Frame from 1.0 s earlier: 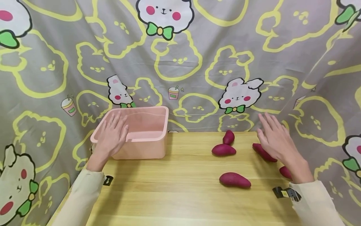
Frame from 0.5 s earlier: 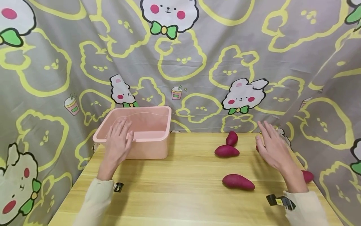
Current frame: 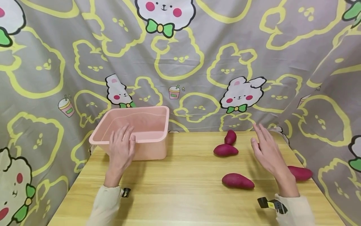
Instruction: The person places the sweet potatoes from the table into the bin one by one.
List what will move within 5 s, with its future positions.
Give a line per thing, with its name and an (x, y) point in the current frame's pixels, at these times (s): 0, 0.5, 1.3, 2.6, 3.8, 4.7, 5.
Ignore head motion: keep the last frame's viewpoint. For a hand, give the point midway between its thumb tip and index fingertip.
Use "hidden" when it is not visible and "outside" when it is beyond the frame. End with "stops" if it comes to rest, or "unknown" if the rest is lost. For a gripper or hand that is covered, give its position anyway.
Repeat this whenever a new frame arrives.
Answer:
left hand: (132, 132) (137, 136) (136, 141) stops
right hand: (254, 132) (251, 136) (240, 140) (225, 146) (223, 151) stops

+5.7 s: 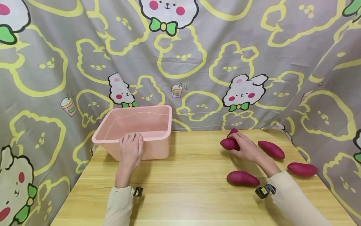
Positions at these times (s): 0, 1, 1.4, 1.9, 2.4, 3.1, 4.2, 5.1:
purple sweet potato: (231, 144) (236, 138) (236, 136) (236, 135) (233, 135) (229, 133) (221, 132) (212, 131)
right hand: (231, 145) (236, 137) (236, 136) (236, 135) (233, 134) (228, 133) (221, 131) (211, 132)

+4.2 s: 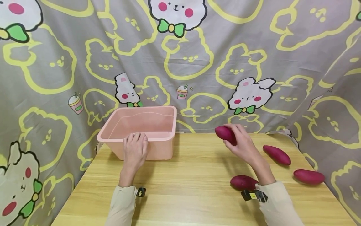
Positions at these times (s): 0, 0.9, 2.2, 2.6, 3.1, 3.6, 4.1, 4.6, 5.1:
purple sweet potato: (226, 134) (218, 134) (209, 133) (206, 133) (202, 132) (199, 132) (194, 131) (188, 130) (183, 127)
right hand: (226, 134) (217, 135) (208, 134) (205, 133) (201, 133) (198, 132) (193, 131) (187, 130) (183, 128)

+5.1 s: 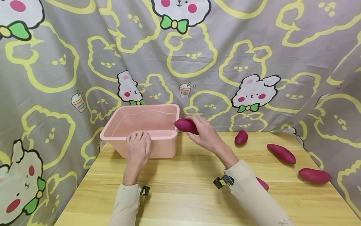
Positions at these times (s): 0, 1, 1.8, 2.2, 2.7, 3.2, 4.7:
purple sweet potato: (187, 126) (174, 124) (166, 126) (166, 129) (165, 130) (164, 132) hidden
right hand: (186, 126) (174, 125) (164, 126) (164, 128) (162, 129) (161, 130) (180, 139)

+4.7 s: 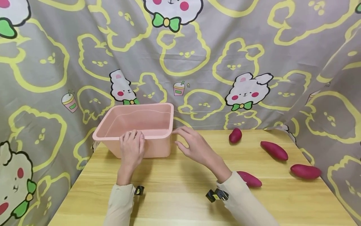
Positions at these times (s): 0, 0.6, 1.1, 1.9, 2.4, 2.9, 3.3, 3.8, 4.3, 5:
right hand: (174, 138) (191, 147) (206, 153) (225, 154) (232, 157) (235, 162) (238, 167) (242, 178) (242, 183) (243, 183)

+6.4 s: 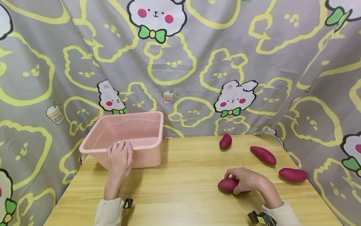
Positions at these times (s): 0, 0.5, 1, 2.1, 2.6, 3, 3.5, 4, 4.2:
purple sweet potato: (234, 186) (232, 183) (227, 171) (221, 158) (221, 152) (220, 148) (217, 144) (216, 142) (213, 140)
right hand: (231, 189) (230, 186) (225, 173) (221, 159) (221, 152) (219, 148) (218, 145) (216, 142) (214, 140)

